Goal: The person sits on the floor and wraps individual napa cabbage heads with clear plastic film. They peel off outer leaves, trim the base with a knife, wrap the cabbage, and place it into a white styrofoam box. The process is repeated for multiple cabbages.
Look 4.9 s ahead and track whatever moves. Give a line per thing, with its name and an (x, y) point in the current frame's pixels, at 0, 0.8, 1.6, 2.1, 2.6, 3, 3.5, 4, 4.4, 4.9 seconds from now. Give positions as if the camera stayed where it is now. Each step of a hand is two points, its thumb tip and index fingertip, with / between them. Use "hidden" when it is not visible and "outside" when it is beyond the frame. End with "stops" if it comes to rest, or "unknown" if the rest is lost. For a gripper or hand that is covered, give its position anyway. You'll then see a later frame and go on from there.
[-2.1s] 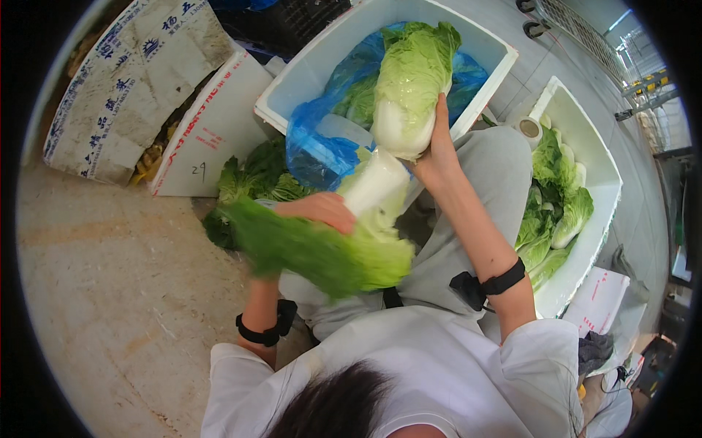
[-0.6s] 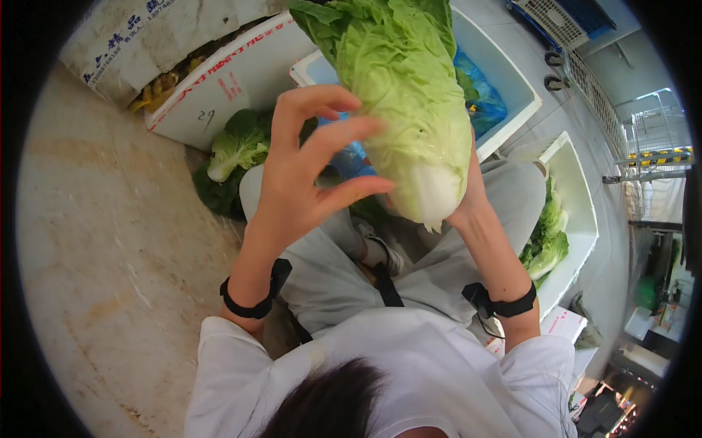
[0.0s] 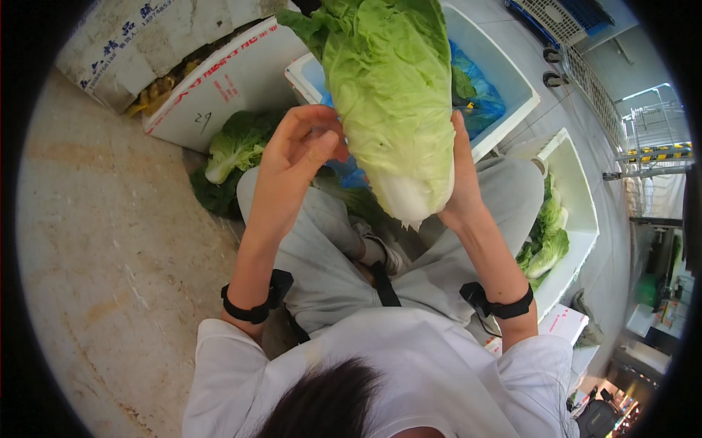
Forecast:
napa cabbage head: (395, 112) (391, 130) (430, 117) (471, 113) (509, 99) (507, 100) (504, 102) (491, 105) (464, 102) (457, 99)
torn outer cabbage leaf: hidden hidden (337, 142) (344, 149) (384, 151) (377, 152) (377, 162) (355, 151) (342, 131) (390, 109)
left hand: (333, 135)/(333, 121) (342, 119)/(370, 100) (308, 199)/(331, 184) (299, 213)/(327, 210) (329, 256)/(361, 268) (318, 251)/(361, 267) (326, 256)/(367, 291) (299, 221)/(339, 204) (285, 170)/(315, 144) (222, 162)/(214, 161)
right hand: (456, 111)/(402, 108) (440, 121)/(389, 123) (488, 125)/(438, 111) (502, 138)/(469, 115) (497, 150)/(470, 130) (492, 151)/(468, 131) (480, 164)/(457, 144) (474, 162)/(456, 143) (507, 135)/(469, 115) (496, 121)/(468, 109)

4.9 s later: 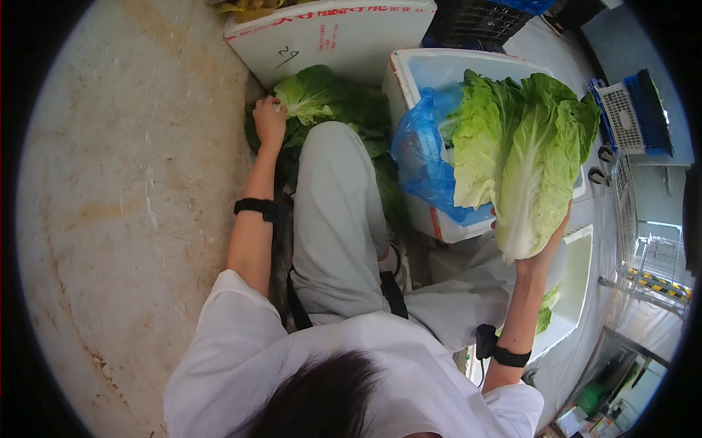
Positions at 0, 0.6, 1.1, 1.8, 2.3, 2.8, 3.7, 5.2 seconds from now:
napa cabbage head: (540, 166) (543, 162) (554, 165) (569, 172) (572, 175) (552, 174) (551, 172) (556, 175)
torn outer cabbage leaf: (480, 142) (482, 134) (501, 134) hidden hidden hidden hidden hidden
left hand: (282, 105)/(275, 100) (290, 75)/(287, 71) (313, 50)/(305, 43) (499, 179)/(518, 163) (498, 167)/(499, 159) (476, 148)/(477, 142) (478, 164)/(479, 162) (510, 160)/(505, 147)
right hand: (562, 202)/(542, 178) (567, 197)/(542, 170) (570, 201)/(532, 173) (564, 202)/(540, 177) (544, 201)/(526, 182) (504, 203)/(505, 189) (530, 200)/(513, 186) (535, 208)/(514, 197)

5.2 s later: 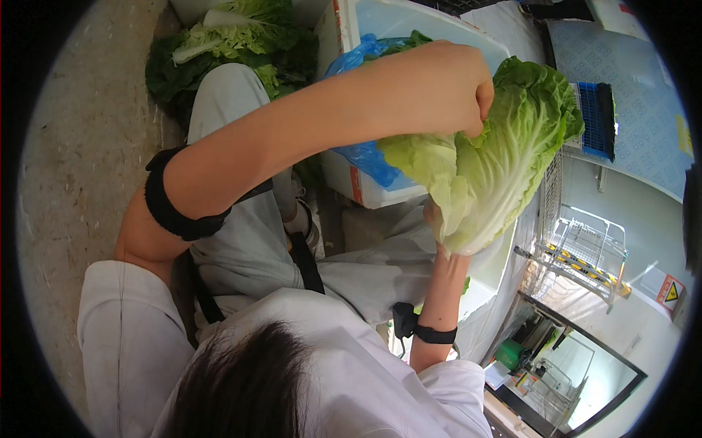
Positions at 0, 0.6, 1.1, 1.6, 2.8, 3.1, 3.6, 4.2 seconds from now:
napa cabbage head: (507, 155) (506, 161) (560, 199) (501, 170) (410, 120) (376, 115) (336, 95) (347, 97)
torn outer cabbage leaf: hidden (472, 89) (524, 201) (415, 112) (493, 144) (525, 162) (537, 216) (525, 210)
left hand: (471, 133)/(464, 116) outside outside (366, 224)/(410, 116) (393, 170)/(385, 111) (344, 162)/(364, 122) (294, 164)/(332, 113) (282, 191)/(316, 135)
right hand: (478, 185)/(452, 169) (484, 188)/(453, 167) (508, 216)/(465, 208) (492, 206)/(478, 174) (478, 169)/(516, 153) (537, 201)/(527, 187) (538, 267)/(545, 238) (529, 258)/(530, 238)

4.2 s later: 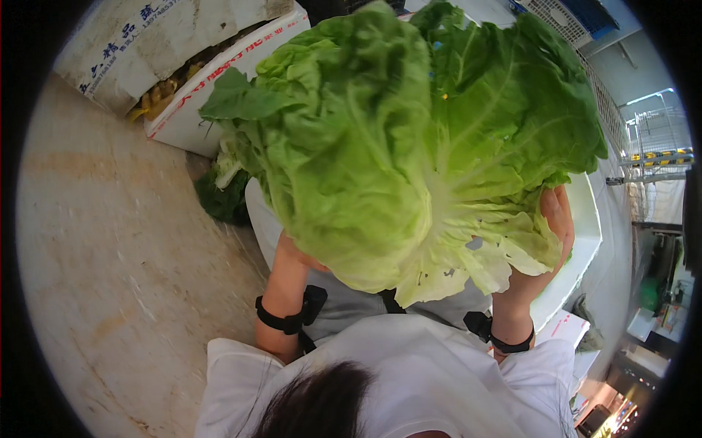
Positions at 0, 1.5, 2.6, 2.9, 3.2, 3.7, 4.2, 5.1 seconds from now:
napa cabbage head: (340, 153) (408, 172) (392, 170) (406, 161) (397, 160) (391, 154) (387, 160) (370, 180)
torn outer cabbage leaf: (505, 153) hidden hidden hidden hidden hidden hidden (446, 112)
left hand: (327, 245)/(340, 191) (374, 151)/(394, 148) (366, 151)/(377, 127) (399, 164)/(375, 112) (397, 163)/(368, 113) (343, 128)/(358, 114) (352, 149)/(360, 127) (349, 154)/(355, 135)
right hand: (537, 197)/(532, 175) (452, 167)/(421, 144) (407, 137)/(390, 130) (428, 144)/(402, 121) (426, 116)/(424, 79) (402, 161)/(428, 112) (402, 182)/(410, 118) (455, 97)/(427, 81)

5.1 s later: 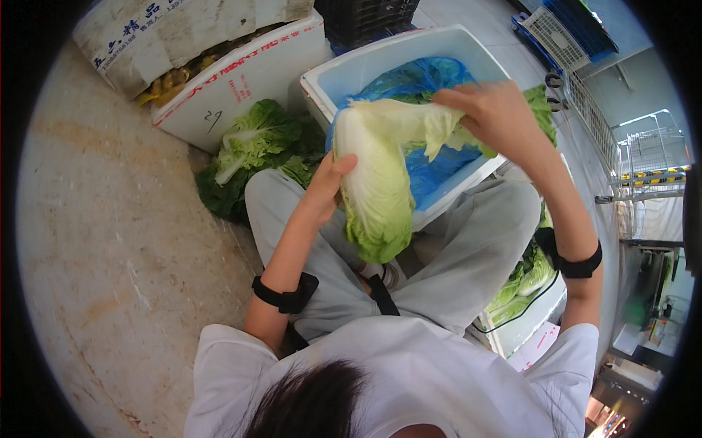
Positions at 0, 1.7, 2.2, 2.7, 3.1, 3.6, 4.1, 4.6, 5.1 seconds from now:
napa cabbage head: (375, 184) (348, 185) (373, 178) (395, 156) (372, 161) (384, 156) (372, 180) (364, 179) (356, 171)
torn outer cabbage leaf: (450, 125) (252, 135) stops
left hand: (360, 157)/(363, 141) (311, 222)/(333, 137) (320, 142)/(357, 136) (360, 134)/(347, 119) (365, 147)/(358, 133) (380, 185)/(353, 126) (318, 143)/(351, 145) (317, 148)/(344, 149) (319, 132)/(348, 134)
right hand: (461, 112)/(437, 95) (402, 131)/(381, 116) (415, 174)/(386, 142) (389, 180)/(424, 128) (397, 197)/(425, 127) (384, 212)/(425, 127) (406, 195)/(427, 140) (565, 304)/(564, 253) (557, 128)/(558, 115)

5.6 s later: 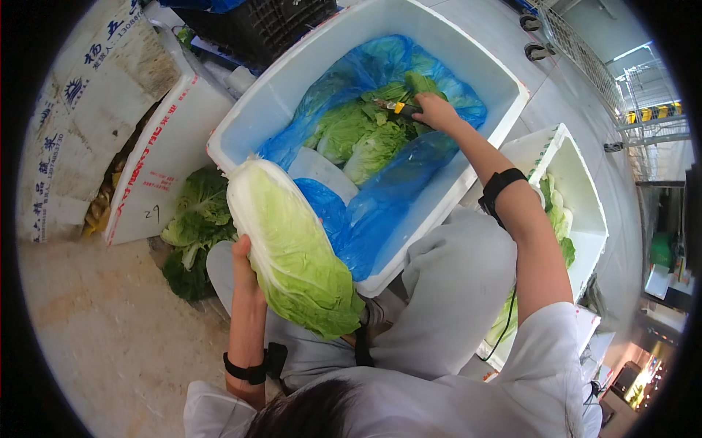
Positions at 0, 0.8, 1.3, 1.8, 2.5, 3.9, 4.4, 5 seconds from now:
napa cabbage head: (293, 246) (229, 317) (224, 376) (263, 356) (257, 348) (247, 356) (238, 352) (230, 363)
yellow and black utility knife: (408, 109) (419, 87) (408, 72) (283, 335) (268, 309) (229, 287) (212, 291) (231, 224)
cabbage stem end: hidden hidden hidden (225, 291) (232, 291) (209, 289) (191, 306) (201, 258)
left hand: (241, 237)/(280, 209) (188, 340)/(198, 271) (205, 400)/(184, 318) (274, 377)/(233, 311) (274, 369)/(226, 306) (246, 367)/(214, 303) (246, 369)/(206, 308) (241, 393)/(197, 318)
right hand: (414, 118)/(417, 104) (420, 97)/(427, 79) (363, 79)/(380, 74) (293, 358)/(271, 324) (275, 331)/(264, 296) (233, 307)/(222, 275) (218, 316)/(207, 280) (219, 248)/(244, 223)

